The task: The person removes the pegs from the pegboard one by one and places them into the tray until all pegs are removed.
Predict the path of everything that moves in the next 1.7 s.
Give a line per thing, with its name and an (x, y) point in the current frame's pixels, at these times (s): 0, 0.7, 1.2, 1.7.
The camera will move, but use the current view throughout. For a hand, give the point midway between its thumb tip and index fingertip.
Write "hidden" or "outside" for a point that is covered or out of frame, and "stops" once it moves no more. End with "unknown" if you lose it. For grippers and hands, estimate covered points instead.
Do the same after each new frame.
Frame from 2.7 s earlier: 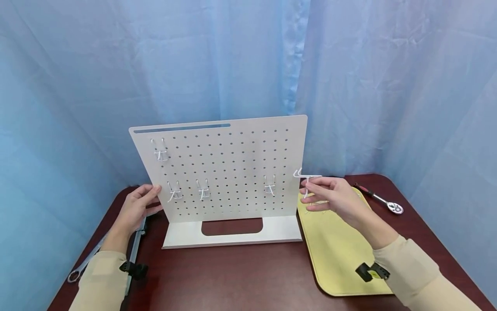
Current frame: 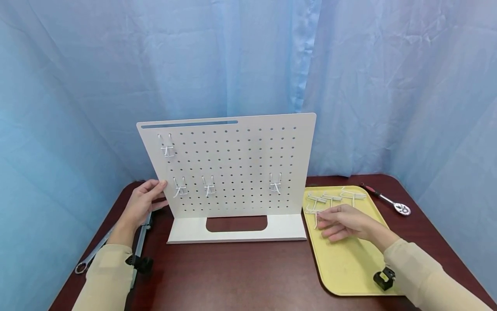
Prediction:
right hand: (321, 215) (300, 207) (272, 191) (238, 170)

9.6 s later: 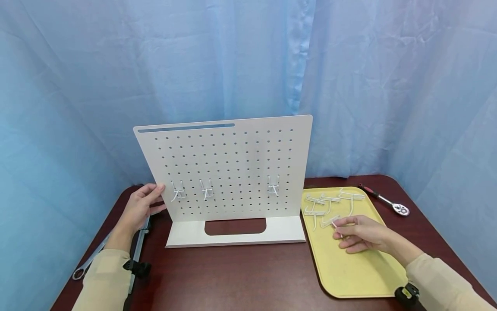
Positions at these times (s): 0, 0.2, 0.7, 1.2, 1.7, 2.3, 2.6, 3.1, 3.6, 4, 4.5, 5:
right hand: (337, 225) (337, 225) (340, 227) (322, 204) (286, 196) (273, 189) (273, 189) (273, 189) (272, 189) (271, 190) (272, 190) (277, 191)

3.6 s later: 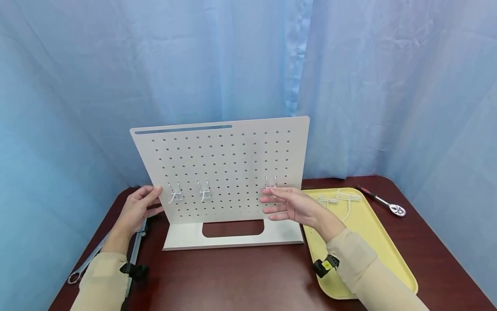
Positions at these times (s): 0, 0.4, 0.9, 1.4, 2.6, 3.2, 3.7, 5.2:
white pegboard hook: (271, 187) (271, 187) (271, 188) (275, 189) (349, 207) (362, 220) (363, 221) (355, 224)
right hand: (269, 190) (269, 192) (270, 191) (274, 193) (348, 213) (359, 222) (360, 224) (364, 224)

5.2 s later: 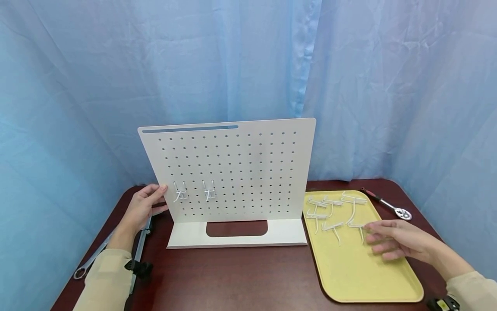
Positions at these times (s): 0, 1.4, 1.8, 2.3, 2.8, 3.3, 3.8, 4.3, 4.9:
right hand: (369, 227) (260, 195) (228, 199) (216, 193) (208, 194) stops

